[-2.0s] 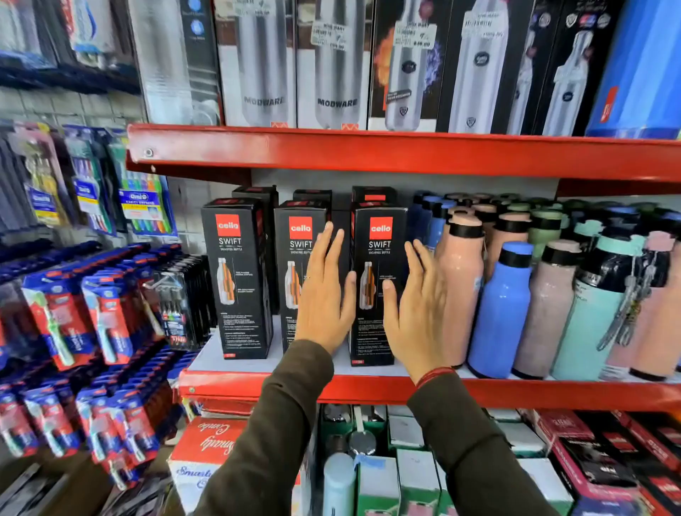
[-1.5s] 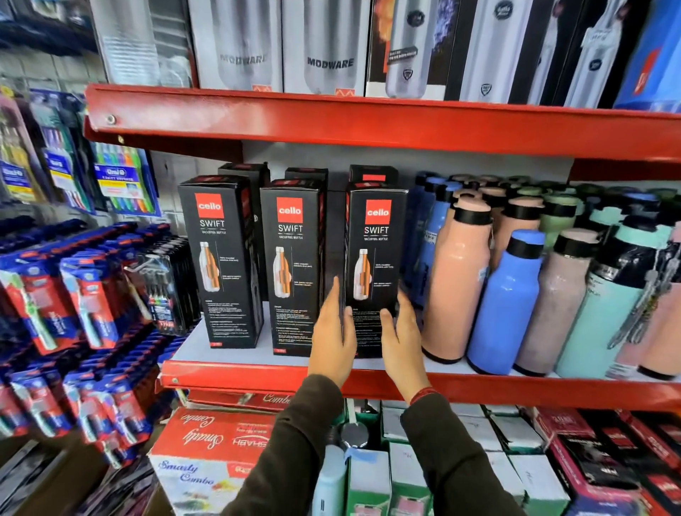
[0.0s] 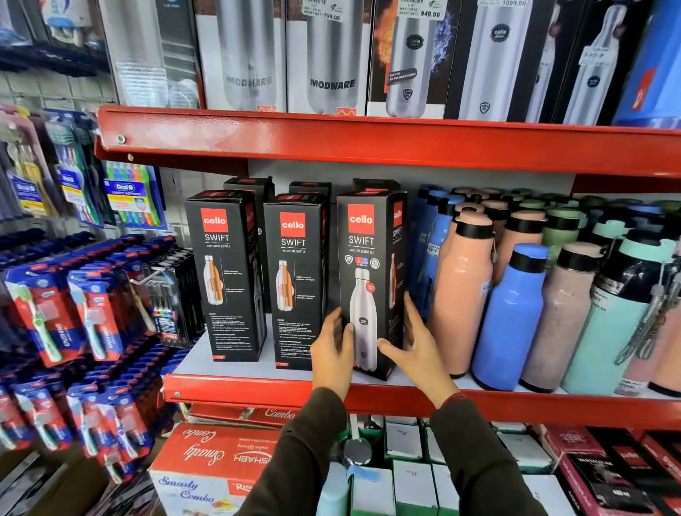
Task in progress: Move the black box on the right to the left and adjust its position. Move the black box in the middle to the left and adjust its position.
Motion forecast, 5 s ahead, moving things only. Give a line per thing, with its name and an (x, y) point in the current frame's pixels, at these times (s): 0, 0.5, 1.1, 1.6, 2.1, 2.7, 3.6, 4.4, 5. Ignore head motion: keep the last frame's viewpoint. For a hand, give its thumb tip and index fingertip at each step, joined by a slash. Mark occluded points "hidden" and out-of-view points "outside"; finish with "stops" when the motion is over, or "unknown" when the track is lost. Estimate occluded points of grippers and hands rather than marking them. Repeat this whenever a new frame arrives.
black Cello Swift bottle box: (298, 284) (298, 284) (298, 284) (298, 284) (296, 281) (307, 273) (300, 277) (304, 279) (295, 276)
left hand: (350, 328)/(340, 310) (349, 334)/(344, 310) (353, 334)/(351, 309) (337, 331)/(337, 311) (276, 323)/(271, 302) (262, 325)/(280, 308) (270, 319)/(270, 299) (275, 329)/(273, 307) (214, 319)/(194, 296)
right hand: (376, 342)/(400, 292) (383, 334)/(391, 290) (389, 336)/(392, 294) (383, 331)/(389, 329) (318, 327)/(323, 305) (280, 325)/(313, 301) (305, 329)/(325, 289) (313, 325)/(325, 303) (259, 323)/(264, 299)

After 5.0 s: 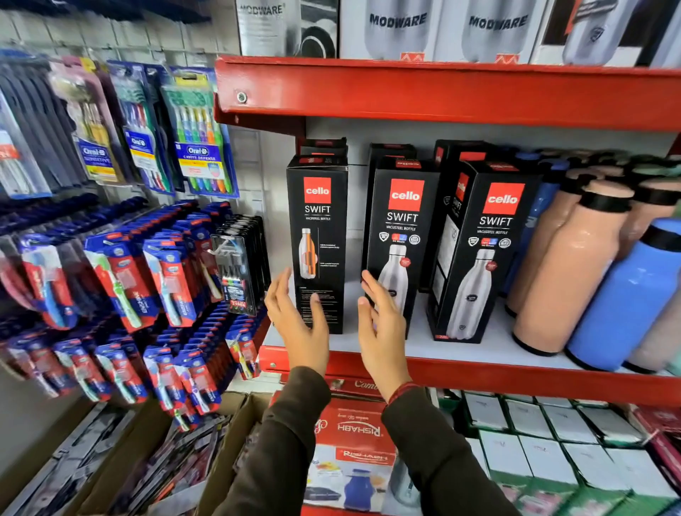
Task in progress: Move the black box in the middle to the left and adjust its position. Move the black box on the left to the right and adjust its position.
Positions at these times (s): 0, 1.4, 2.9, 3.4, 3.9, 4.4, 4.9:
left hand: (314, 295)/(292, 270) (374, 316)/(362, 290) (267, 282)/(292, 279) (280, 286)/(285, 273) (285, 293)/(287, 278) stops
right hand: (362, 300)/(363, 275) (407, 302)/(416, 282) (296, 303)/(334, 268) (301, 302)/(342, 260) (323, 296)/(336, 263) (327, 297)/(335, 273) (328, 301)/(336, 281)

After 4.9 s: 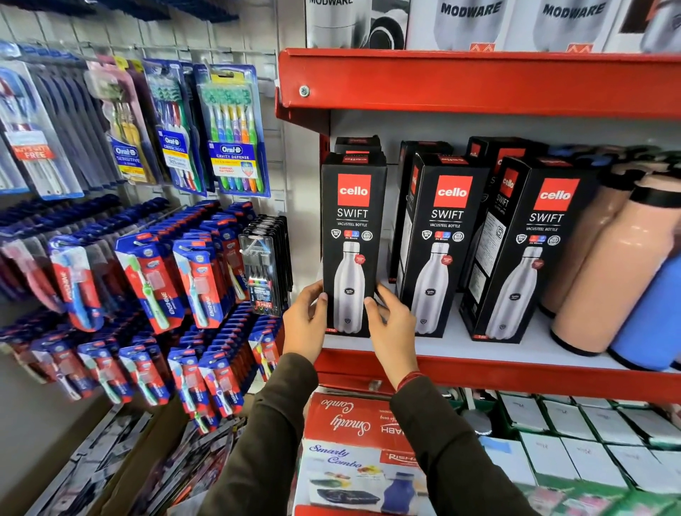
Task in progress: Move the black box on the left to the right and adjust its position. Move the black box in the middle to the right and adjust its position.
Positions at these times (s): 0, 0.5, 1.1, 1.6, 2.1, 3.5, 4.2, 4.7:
black Cello Swift bottle box: (439, 249) (439, 249) (439, 249) (435, 248) (440, 259) (436, 263) stops
left hand: (323, 297)/(324, 282) (322, 313)/(321, 305) (394, 322)/(393, 295) (407, 294)/(403, 288) (409, 305)/(406, 302) (501, 298)/(473, 278) (504, 309)/(488, 294) (516, 322)/(499, 306)
right hand: (368, 301)/(374, 280) (374, 319)/(380, 299) (456, 308)/(463, 285) (453, 299)/(448, 290) (459, 311)/(452, 300) (533, 301)/(534, 285) (548, 311)/(541, 297) (559, 328)/(553, 308)

